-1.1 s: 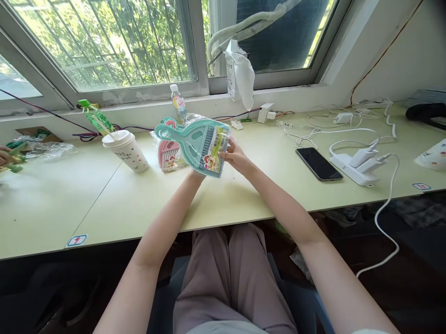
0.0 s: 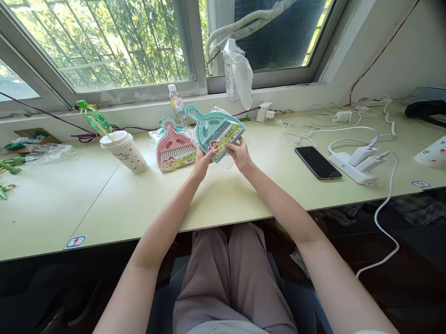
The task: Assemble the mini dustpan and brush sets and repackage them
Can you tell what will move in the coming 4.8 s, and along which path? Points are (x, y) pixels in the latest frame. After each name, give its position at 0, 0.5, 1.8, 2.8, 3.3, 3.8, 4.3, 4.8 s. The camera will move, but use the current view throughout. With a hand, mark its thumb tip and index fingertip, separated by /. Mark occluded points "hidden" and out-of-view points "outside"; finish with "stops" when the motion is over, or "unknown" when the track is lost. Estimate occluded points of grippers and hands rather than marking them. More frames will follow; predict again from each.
bagged teal dustpan and brush set: (217, 132) (217, 132) (214, 142) (225, 137) (220, 137) stops
left hand: (217, 149)/(208, 137) (218, 150)/(208, 138) (205, 154)/(205, 151) (218, 151)/(215, 140) (207, 149)/(205, 146) (207, 149)/(203, 147) (211, 149)/(204, 145) (206, 150)/(200, 147)
right hand: (225, 142)/(232, 136) (223, 144)/(231, 138) (235, 134)/(233, 135) (240, 135)/(243, 130) (236, 134)/(237, 129) (227, 141)/(237, 129) stops

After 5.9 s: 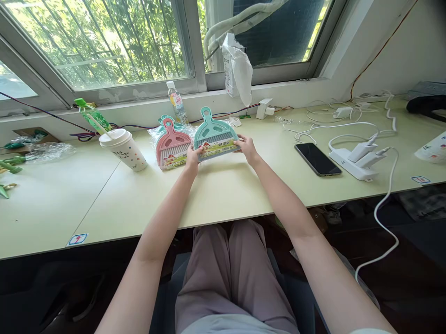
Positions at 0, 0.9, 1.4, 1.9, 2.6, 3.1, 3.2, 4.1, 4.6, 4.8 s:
bagged teal dustpan and brush set: (215, 137) (218, 135) (260, 132) (268, 130) stops
pink mini dustpan: hidden hidden (218, 138) (220, 140) (229, 144) (223, 129) (220, 133) (206, 133) stops
pink mini brush with white bristles: hidden hidden (217, 139) (219, 140) (229, 145) (222, 130) (219, 135) (202, 138) stops
colorful paper label strip: hidden hidden (225, 147) (228, 148) (236, 148) (227, 141) (226, 143) (222, 151) (244, 152) (238, 155)
clear plastic bag: hidden hidden (219, 140) (222, 142) (230, 145) (224, 132) (221, 136) (206, 134) stops
left hand: (204, 148)/(198, 146) (208, 150)/(203, 145) (213, 159)/(218, 149) (215, 160)/(218, 162) (223, 161)/(229, 164) (211, 142)/(202, 132) (208, 141)/(202, 134) (196, 143)/(193, 137) (197, 140)/(188, 134) (199, 141)/(190, 134)
right hand: (233, 142)/(231, 136) (225, 140)/(226, 140) (265, 137)/(265, 136) (273, 131)/(280, 127) (239, 136)/(240, 141) (241, 132)/(245, 129) (237, 134)/(240, 130) (228, 143)/(235, 139) (256, 142)/(256, 141) (244, 134)/(246, 135)

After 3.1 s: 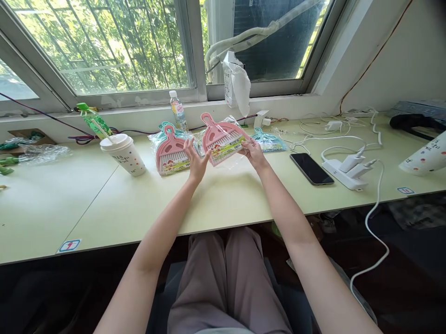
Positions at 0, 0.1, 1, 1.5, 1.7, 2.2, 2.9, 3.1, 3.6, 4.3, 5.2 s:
pink mini dustpan: (223, 137) (220, 141) (206, 140) (203, 140) (205, 141) (214, 142) (219, 148) (225, 160) (235, 140) (241, 135) (238, 140)
pink mini brush with white bristles: (222, 138) (219, 142) (202, 145) (200, 145) (202, 145) (211, 145) (217, 151) (222, 163) (233, 141) (239, 136) (235, 142)
colorful paper label strip: (227, 148) (226, 151) (222, 158) (243, 160) (237, 163) stops
clear plastic bag: (224, 140) (221, 143) (207, 141) (204, 141) (206, 141) (212, 140) (211, 147) (202, 153) (184, 148) (165, 126) (170, 132)
left hand: (211, 149)/(202, 140) (209, 148)/(203, 142) (196, 150)/(194, 143) (197, 147)/(189, 141) (200, 148)/(191, 141) (206, 147)/(207, 145) unknown
right hand: (240, 140)/(244, 138) (237, 142)/(239, 139) (228, 151)/(234, 147) (254, 150)/(254, 149) (242, 142)/(244, 143) (230, 142)/(229, 145) (232, 148)/(232, 143) (234, 156)/(231, 149) (248, 142)/(249, 137) (252, 143)/(255, 137) (250, 145)/(252, 139)

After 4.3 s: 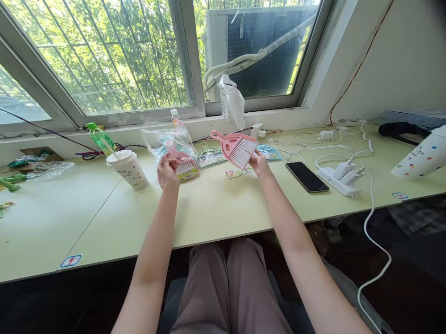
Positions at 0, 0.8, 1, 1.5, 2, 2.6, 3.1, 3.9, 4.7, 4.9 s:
pink mini dustpan: (238, 148) (235, 152) (235, 152) (221, 153) (221, 158) (229, 173) (225, 173) (222, 175) (225, 184) (228, 183)
pink mini brush with white bristles: (236, 148) (233, 154) (232, 154) (218, 156) (218, 160) (226, 171) (223, 170) (265, 152) (252, 168) (248, 168)
clear plastic bag: (167, 142) (172, 147) (171, 149) (173, 154) stops
left hand: (164, 156)/(171, 154) (179, 162)/(184, 157) (177, 160)/(187, 158) (208, 160)/(215, 165) (213, 161)/(212, 164) (219, 165)/(222, 170) (217, 163)/(218, 171) (206, 165)/(206, 174) (210, 175)/(207, 183) (212, 176)/(208, 183)
right hand: (249, 154)/(252, 149) (247, 156)/(249, 151) (245, 156)/(248, 151) (233, 156)/(235, 151) (232, 152)/(232, 146) (224, 164)/(227, 163) (220, 163)/(225, 163) (260, 149)/(262, 151) (250, 162)/(253, 160) (240, 161)/(241, 160)

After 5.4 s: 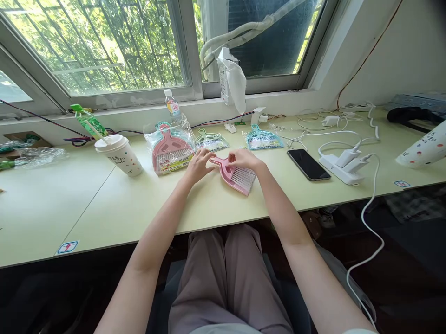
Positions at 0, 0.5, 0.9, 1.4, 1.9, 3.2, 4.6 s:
pink mini dustpan: (236, 176) (236, 176) (237, 175) (237, 176) (225, 162) (209, 150) (209, 145)
pink mini brush with white bristles: (235, 173) (234, 173) (234, 172) (235, 174) (223, 160) (206, 151) (206, 146)
colorful paper label strip: hidden (234, 149) (234, 149) (234, 149) hidden (242, 139) (218, 149)
left hand: (214, 167)/(216, 158) (211, 165)/(215, 165) (212, 165)/(216, 166) (212, 166)/(215, 168) (217, 152)/(218, 148) (204, 154)/(199, 148) (209, 155)/(202, 145)
right hand: (227, 167)/(230, 164) (223, 169)/(225, 167) (224, 169)/(225, 167) (225, 171)/(226, 169) (219, 151)/(222, 150) (243, 138)/(243, 137) (219, 150)/(219, 148)

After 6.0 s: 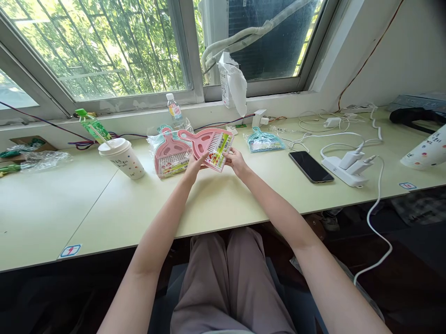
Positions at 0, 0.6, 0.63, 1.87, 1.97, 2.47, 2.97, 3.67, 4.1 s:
pink mini dustpan: (211, 147) (219, 142) (219, 142) (224, 144) (225, 144) (222, 142) (212, 150) (214, 147) (220, 144)
pink mini brush with white bristles: (209, 147) (216, 142) (216, 142) (222, 145) (223, 145) (220, 143) (211, 152) (212, 148) (218, 144)
colorful paper label strip: (222, 151) (228, 147) (228, 147) (233, 148) (233, 148) (231, 145) (224, 153) (224, 149) (230, 148)
clear plastic bag: (169, 144) (171, 145) (171, 145) (177, 150) (178, 150) (179, 145) (173, 145) (172, 132) (175, 139)
left hand: (207, 151)/(203, 145) (191, 158)/(191, 150) (190, 158)/(192, 151) unknown
right hand: (221, 152)/(224, 149) (227, 149)/(230, 146) (227, 149)/(230, 146) (233, 152)/(234, 147) (233, 152)/(234, 148) (232, 149)/(233, 145) (226, 154)/(226, 150) (225, 152)/(227, 148) (229, 151)/(231, 146)

